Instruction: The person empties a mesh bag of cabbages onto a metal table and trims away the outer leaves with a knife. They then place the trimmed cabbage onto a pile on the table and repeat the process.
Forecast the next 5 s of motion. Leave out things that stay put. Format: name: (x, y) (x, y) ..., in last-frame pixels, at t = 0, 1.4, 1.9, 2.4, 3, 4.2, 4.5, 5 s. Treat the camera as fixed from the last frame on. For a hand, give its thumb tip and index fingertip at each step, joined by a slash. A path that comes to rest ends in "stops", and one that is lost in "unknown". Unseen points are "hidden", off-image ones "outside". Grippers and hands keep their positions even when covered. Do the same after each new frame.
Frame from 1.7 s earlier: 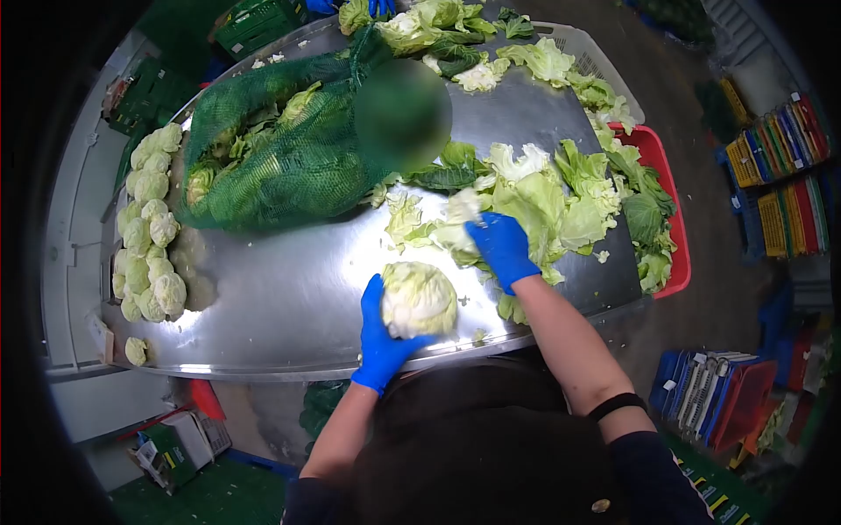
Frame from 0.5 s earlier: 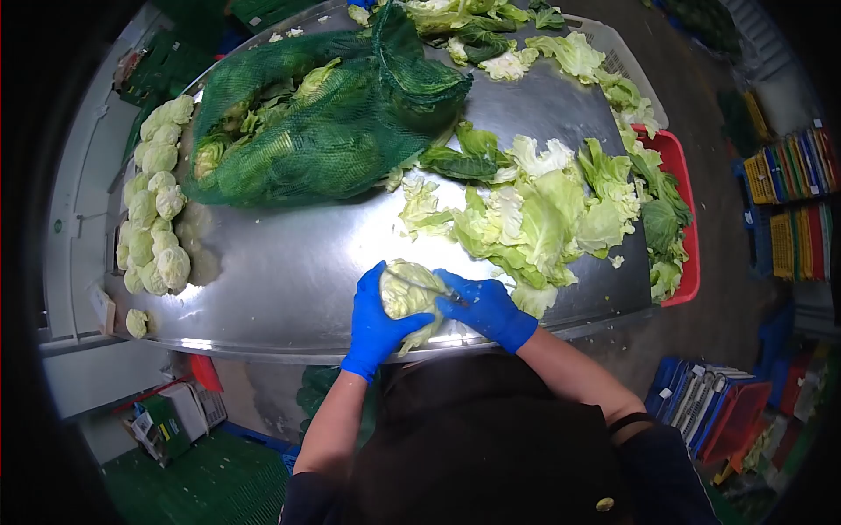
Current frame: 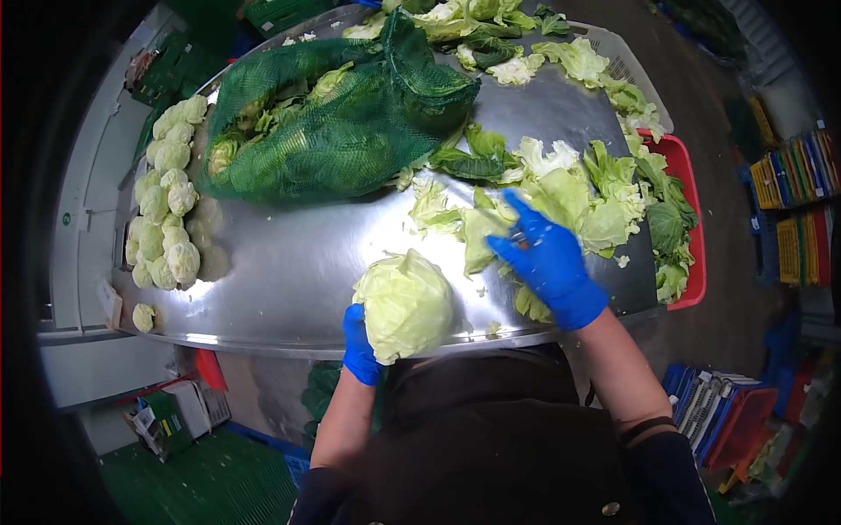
knife: (515, 234) (519, 183) (331, 273) (291, 241) (314, 207) (377, 217) (481, 224) (426, 172)
cabbage: (403, 307) (401, 308) (305, 308) (259, 277) (260, 246) (129, 231) (121, 194) (121, 194)
pile of cabbage leaves: (559, 203) (559, 203) (559, 203) (559, 203) (559, 203) (559, 203) (566, 219) (593, 198)
left hand: (358, 308)/(389, 276) (381, 296)/(407, 273) (306, 309)/(320, 273) (238, 288)/(260, 260) (239, 261)/(263, 237) (122, 260)/(124, 252) (163, 160)/(167, 142) (343, 227)/(360, 188)
right hand: (492, 243)/(509, 199) (510, 202)/(511, 192) (326, 309)/(330, 255) (275, 294)/(281, 292) (299, 239)/(314, 232) (361, 246)/(366, 248) (466, 227)/(468, 233) (466, 165)/(469, 163)

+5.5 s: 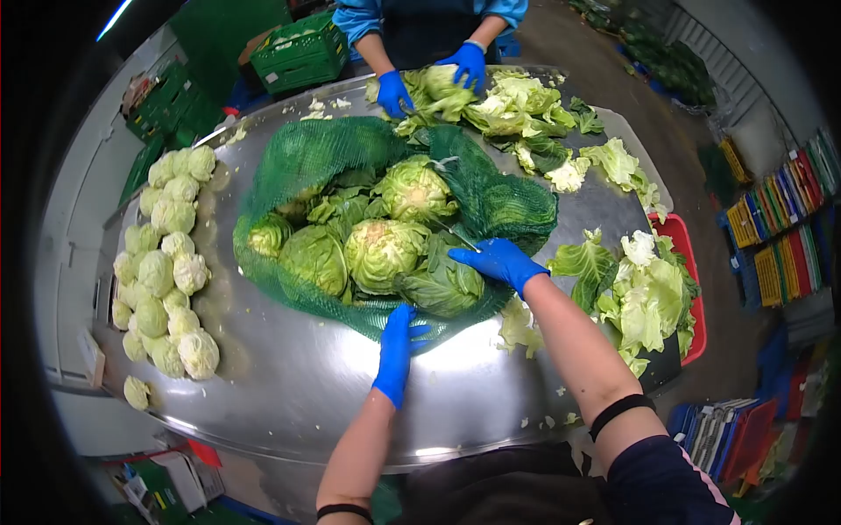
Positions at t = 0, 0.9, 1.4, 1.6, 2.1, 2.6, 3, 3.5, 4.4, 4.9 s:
knife: (463, 240) (584, 367) (563, 381) (555, 386) (540, 369) (549, 354) (558, 340) (547, 357) (576, 365) (571, 321)
cabbage: (443, 278) (521, 387) (525, 378) (526, 376) (514, 379) (523, 383) (536, 379) (535, 366) (527, 375) (523, 384)
left hand: (405, 308)/(414, 307) (538, 409)/(504, 364) (545, 391)/(507, 357) (544, 390)/(507, 355) (515, 401)/(486, 359) (522, 396)/(501, 367) (545, 397)/(529, 367) (562, 392)/(521, 347) (510, 417)/(492, 382) (538, 412)/(511, 365)
right hand: (455, 262)/(470, 254) (579, 388)/(587, 368) (565, 402)/(567, 398) (555, 400)/(558, 393) (545, 392)/(546, 369) (607, 343)/(624, 320) (550, 369)/(557, 341) (562, 378)/(567, 351) (563, 373)/(568, 352) (573, 347)/(581, 340)

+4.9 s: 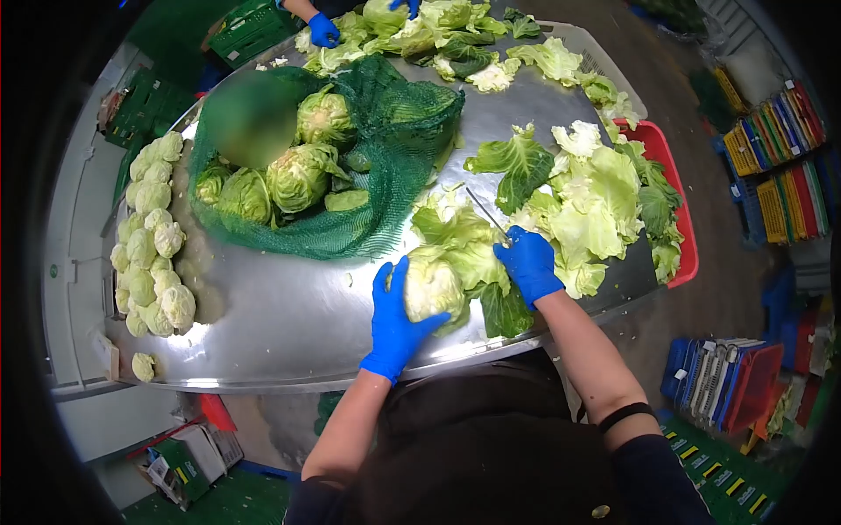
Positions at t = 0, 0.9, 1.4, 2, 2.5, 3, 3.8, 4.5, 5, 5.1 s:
knife: (490, 218) (461, 215) (454, 220) (465, 233) (446, 237) (482, 197) (501, 225) (467, 274) (475, 244) (495, 225)
cabbage: (431, 286) (443, 274) (435, 269) (432, 261) (442, 238) (449, 262) (432, 284) (445, 301) (422, 302) (399, 301)
left hand: (445, 317)/(402, 260) (451, 309)/(413, 251) (436, 300)/(407, 247) (439, 290)/(389, 251) (467, 254)/(402, 216) (462, 292)/(411, 236) (427, 298)/(390, 257) (459, 336)/(415, 262) (418, 316)/(390, 282) (371, 307)/(376, 287)
right hand: (495, 247)/(508, 239) (452, 219)/(458, 211) (450, 228)/(457, 217) (446, 254)/(458, 220) (466, 257)/(472, 210) (471, 209)/(485, 208) (493, 238)/(501, 222) (447, 285)/(450, 256) (466, 255)/(468, 245) (490, 236)/(493, 231)

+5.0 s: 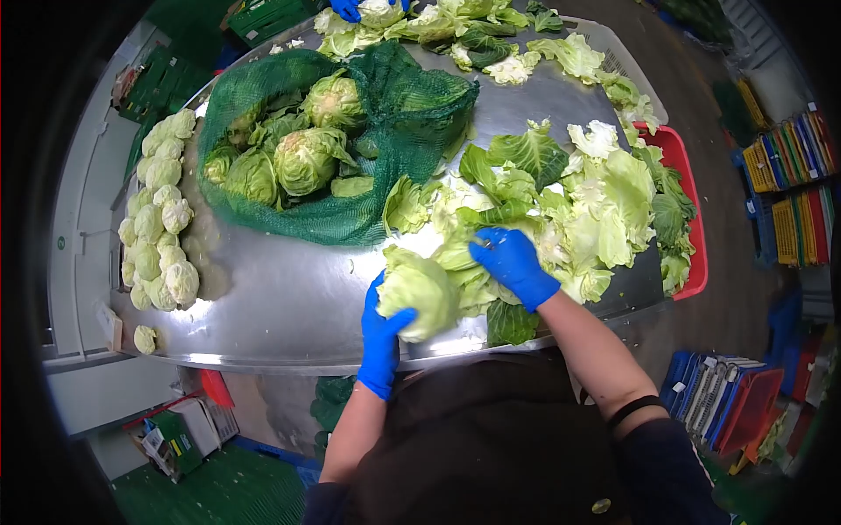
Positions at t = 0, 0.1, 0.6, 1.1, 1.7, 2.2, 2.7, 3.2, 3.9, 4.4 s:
knife: (478, 240) (501, 222) (446, 232) (454, 236) (431, 288) (416, 258) (418, 259) (502, 207) (474, 226) (489, 199)
cabbage: (419, 295) (396, 293) (393, 293) (395, 305) (427, 278) (422, 274) (424, 272) (412, 305) (376, 279) (356, 272)
left hand: (413, 310)/(389, 273) (367, 298)/(375, 276) (395, 350)/(331, 251) (366, 320)/(361, 260) (454, 301)/(388, 256) (450, 295)/(389, 258) (451, 295)/(391, 262) (442, 334)/(366, 292) (334, 302)/(357, 274) (312, 296)/(355, 260)
right hand: (469, 251)/(472, 241) (495, 233)/(498, 228) (426, 290)/(424, 272) (439, 297)/(432, 243) (453, 304)/(460, 255) (437, 265)/(444, 241) (443, 270)/(445, 240) (490, 222)/(502, 225) (483, 261)/(483, 219) (459, 260)/(458, 251)

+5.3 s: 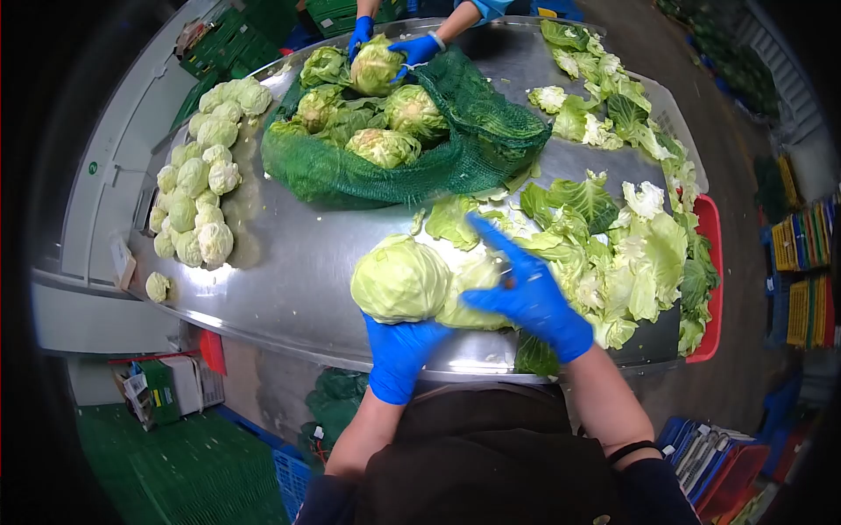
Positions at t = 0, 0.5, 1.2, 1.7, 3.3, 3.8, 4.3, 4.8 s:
knife: (505, 276) (471, 267) (386, 190) (372, 188) (342, 219) (402, 244) (513, 246) (604, 250)
cabbage: (399, 281) (385, 294) (360, 280) (355, 274) (332, 265) (192, 220) (183, 212) (183, 212)
pile of cabbage leaves: (611, 260) (611, 260) (611, 260) (611, 260) (611, 260) (611, 260) (595, 269) (641, 263)
left hand: (421, 292)/(409, 258) (331, 282)/(366, 266) (303, 262)/(342, 247) (297, 255)/(334, 241) (302, 256)/(313, 236) (168, 232)/(180, 213) (198, 191)/(218, 173) (271, 232)/(288, 218)
right hand: (466, 292)/(475, 235) (461, 303)/(462, 286) (355, 226)/(364, 218) (354, 220)/(357, 224) (351, 235)/(356, 196) (402, 266)/(411, 251) (434, 283)/(438, 275) (595, 262)/(586, 259)

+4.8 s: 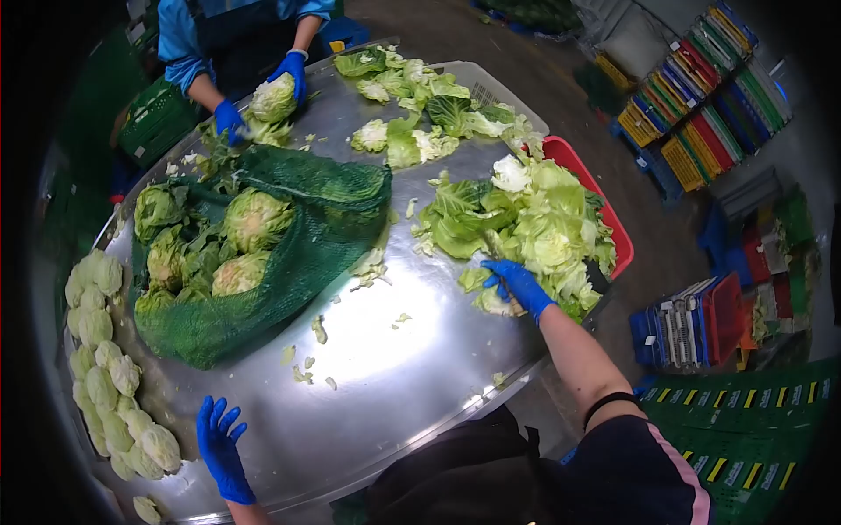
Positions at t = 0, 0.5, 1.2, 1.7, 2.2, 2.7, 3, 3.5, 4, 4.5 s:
knife: (494, 249) (533, 181) (413, 200) (271, 237) (427, 315) (444, 337) (439, 333) (431, 335) (501, 270) (398, 340)
cabbage: (244, 280) (244, 280) (234, 288) (226, 286) (388, 365) (390, 344) (390, 337) (389, 347) (399, 367) (395, 348)
pile of cabbage leaves: (526, 230) (551, 190) (555, 197) stops
dark green outer leaves with stem: hidden hidden hidden hidden hidden hidden hidden (435, 364) (451, 274) (515, 245)
left hand: (205, 423)/(208, 399) (222, 334)/(202, 312) (233, 313)/(235, 324) (229, 338)/(190, 322) (429, 392)/(363, 375) (420, 347)/(358, 335) (419, 337)/(356, 329) (414, 358)/(355, 346) (405, 385)/(352, 365) (434, 374)/(364, 342)
right hand: (493, 264)/(482, 266) (529, 208)/(527, 205) (219, 280)/(226, 241) (274, 304)/(267, 238) (424, 344)/(417, 333) (452, 351)/(454, 348) (442, 344)/(445, 343) (443, 348)/(430, 316) (501, 290)/(502, 256) (417, 357)/(405, 311)

